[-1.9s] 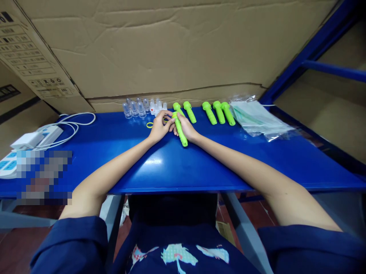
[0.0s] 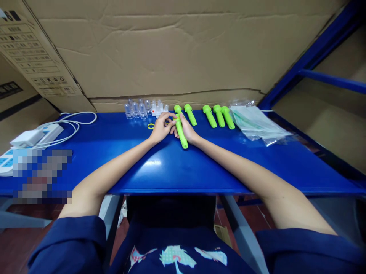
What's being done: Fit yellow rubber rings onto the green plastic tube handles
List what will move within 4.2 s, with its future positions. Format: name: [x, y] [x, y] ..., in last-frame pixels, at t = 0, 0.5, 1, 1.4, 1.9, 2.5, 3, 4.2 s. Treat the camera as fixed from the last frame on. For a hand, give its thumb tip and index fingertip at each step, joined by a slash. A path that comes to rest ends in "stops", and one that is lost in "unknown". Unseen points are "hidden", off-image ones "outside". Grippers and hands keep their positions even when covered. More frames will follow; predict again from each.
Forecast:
right hand: [181, 106]/[167, 124] [175, 109]/[168, 119] [182, 106]/[170, 118] [181, 106]/[169, 120] [178, 107]/[174, 116] [182, 105]/[169, 118] stops

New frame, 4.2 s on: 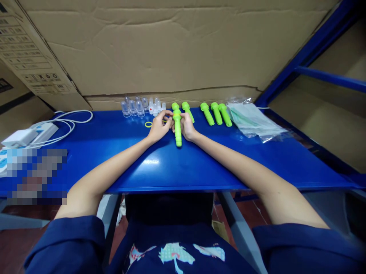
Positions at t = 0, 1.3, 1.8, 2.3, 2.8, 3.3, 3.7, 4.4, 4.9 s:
green plastic tube handle: [178, 129] [180, 129] [181, 129] [182, 129] [182, 130] [181, 128] [181, 129] [170, 128] [169, 129]
yellow rubber ring: [177, 118] [176, 118] [177, 117] [177, 118] [176, 118] [174, 118] [175, 119] [166, 119] [168, 119]
left hand: [170, 119]/[173, 116] [170, 120]/[171, 115] [172, 116]/[175, 112] [172, 116]/[174, 114] [172, 116]/[174, 115] [171, 115]/[172, 116] [172, 114]/[172, 117] [162, 109]/[166, 114] [168, 111]/[167, 113]
right hand: [179, 109]/[168, 114] [179, 107]/[171, 118] [179, 101]/[168, 117] [179, 110]/[170, 117] [179, 112]/[170, 116] [176, 113]/[171, 115] [179, 100]/[170, 117] [163, 121]/[166, 119] [164, 123]/[167, 120]

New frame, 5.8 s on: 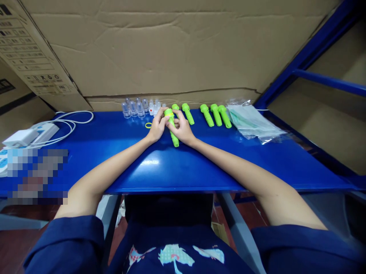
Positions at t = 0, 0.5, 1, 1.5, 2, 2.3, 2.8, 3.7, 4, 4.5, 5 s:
right hand: [162, 123]/[169, 114] [163, 125]/[169, 110] [163, 124]/[172, 109] [163, 124]/[173, 113] [164, 124]/[173, 117] [164, 124]/[173, 116] [164, 124]/[171, 116] [174, 115]/[175, 113] [176, 113]/[173, 113] stops

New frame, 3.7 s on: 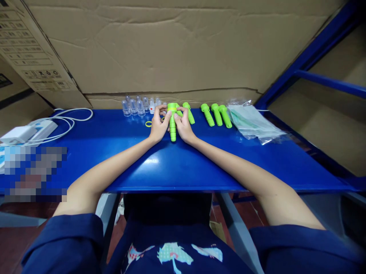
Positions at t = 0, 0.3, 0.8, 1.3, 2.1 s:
green plastic tube handle: [173, 123] [174, 123] [176, 127] [176, 127] [193, 99]
yellow rubber ring: [172, 111] [173, 112] [174, 115] [174, 115] [192, 92]
left hand: [171, 112]/[167, 107] [175, 114]/[168, 109] [177, 114]/[172, 111] [177, 114]/[175, 112] [168, 108]/[170, 110]
right hand: [174, 113]/[175, 111] [177, 112]/[174, 112] [177, 112]/[171, 117] [179, 111]/[173, 117] [186, 103]/[196, 86]

